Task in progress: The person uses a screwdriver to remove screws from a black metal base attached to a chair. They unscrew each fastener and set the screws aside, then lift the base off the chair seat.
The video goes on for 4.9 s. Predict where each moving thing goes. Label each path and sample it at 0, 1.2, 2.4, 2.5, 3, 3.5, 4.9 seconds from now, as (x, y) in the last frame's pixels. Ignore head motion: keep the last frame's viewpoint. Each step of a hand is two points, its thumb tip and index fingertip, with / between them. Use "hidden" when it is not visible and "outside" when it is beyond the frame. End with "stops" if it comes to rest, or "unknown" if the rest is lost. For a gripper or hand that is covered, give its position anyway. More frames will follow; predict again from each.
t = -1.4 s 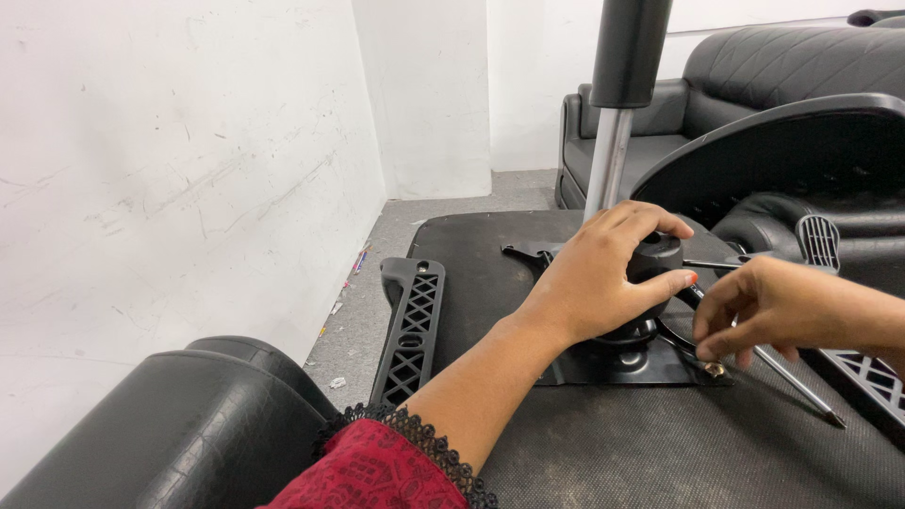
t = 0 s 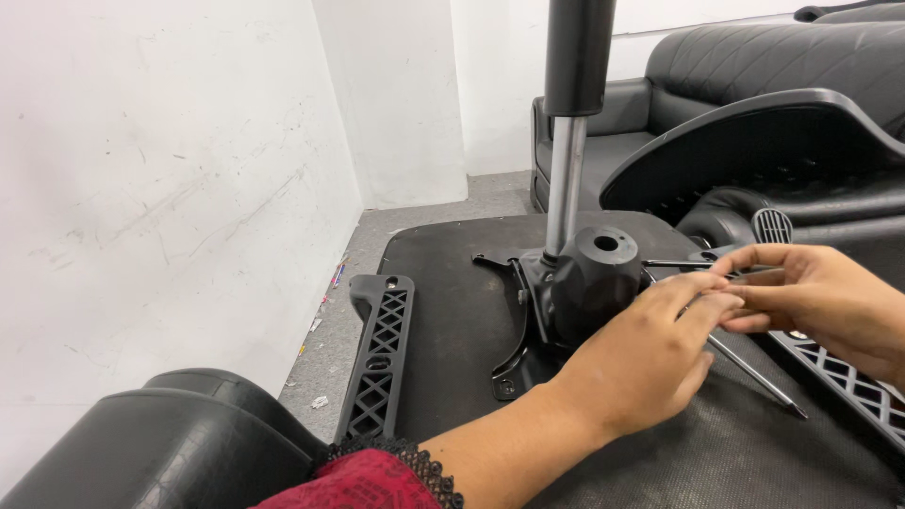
screwdriver with black handle: (723, 348) (841, 323) outside outside outside outside hidden
left hand: (713, 358)/(736, 295) (869, 329)/(875, 329) outside outside outside outside outside
right hand: (720, 284)/(717, 282) outside outside outside outside outside outside

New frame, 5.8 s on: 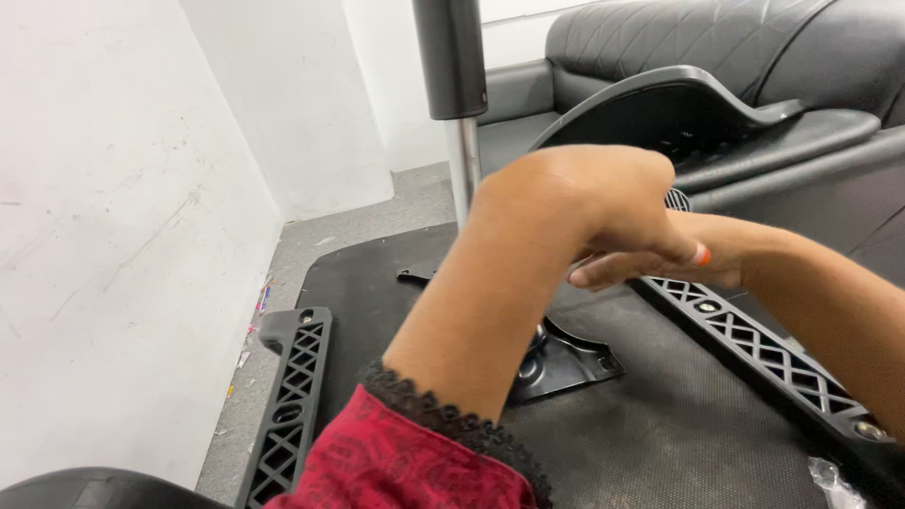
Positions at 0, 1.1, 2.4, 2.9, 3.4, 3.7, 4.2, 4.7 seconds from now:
black metal chair base with gas cylinder and lever: (534, 336) (515, 284) (499, 278) (499, 276) (498, 274) (498, 272) (496, 264) (501, 263)
left hand: (691, 262)/(624, 226) (438, 341)/(430, 307) (501, 381)/(440, 351) (495, 379)/(437, 349) (495, 374)/(436, 345) (496, 372)/(439, 341) (490, 358)/(440, 330) (532, 277)/(452, 213)
right hand: (597, 279)/(569, 243) (542, 353)/(530, 293) (557, 363)/(575, 304) (519, 346)/(550, 277) (512, 331)/(552, 305) (496, 329)/(527, 285) (484, 321)/(517, 279) (576, 249)/(594, 206)

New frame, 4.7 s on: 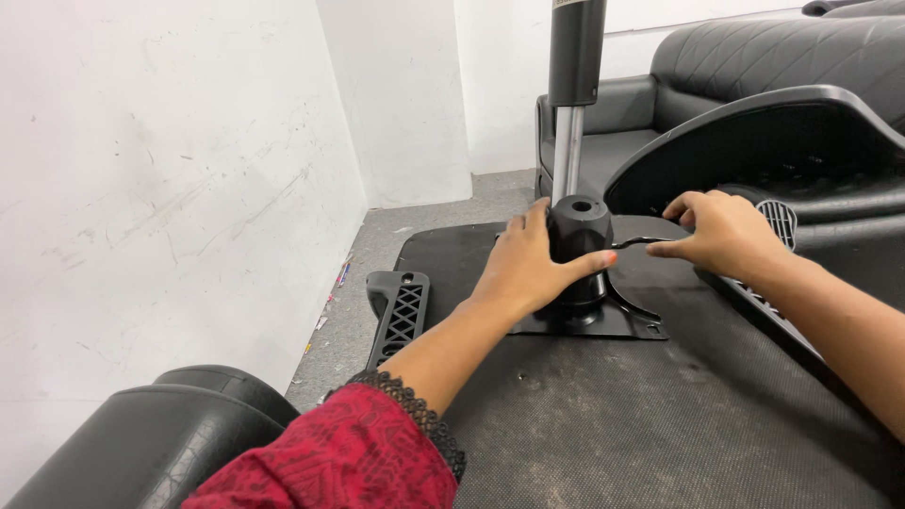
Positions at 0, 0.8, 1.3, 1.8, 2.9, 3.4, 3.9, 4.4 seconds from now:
black metal chair base with gas cylinder and lever: (577, 254) (568, 242) (572, 240) (575, 236) (583, 232) (569, 229) (561, 231) (560, 235)
left hand: (613, 265)/(538, 201) (599, 235)/(540, 184) (592, 229)/(544, 179) (582, 220)/(543, 170) (581, 210)/(553, 165) (541, 208)/(526, 171) (525, 214)/(501, 170) (535, 216)/(488, 170)
right hand: (652, 254)/(675, 215) (674, 258)/(694, 248) (664, 253)/(698, 264) (671, 254)/(703, 266) (680, 253)/(706, 264) (648, 260)/(672, 277) (608, 278)/(625, 294) (559, 302)/(562, 282)

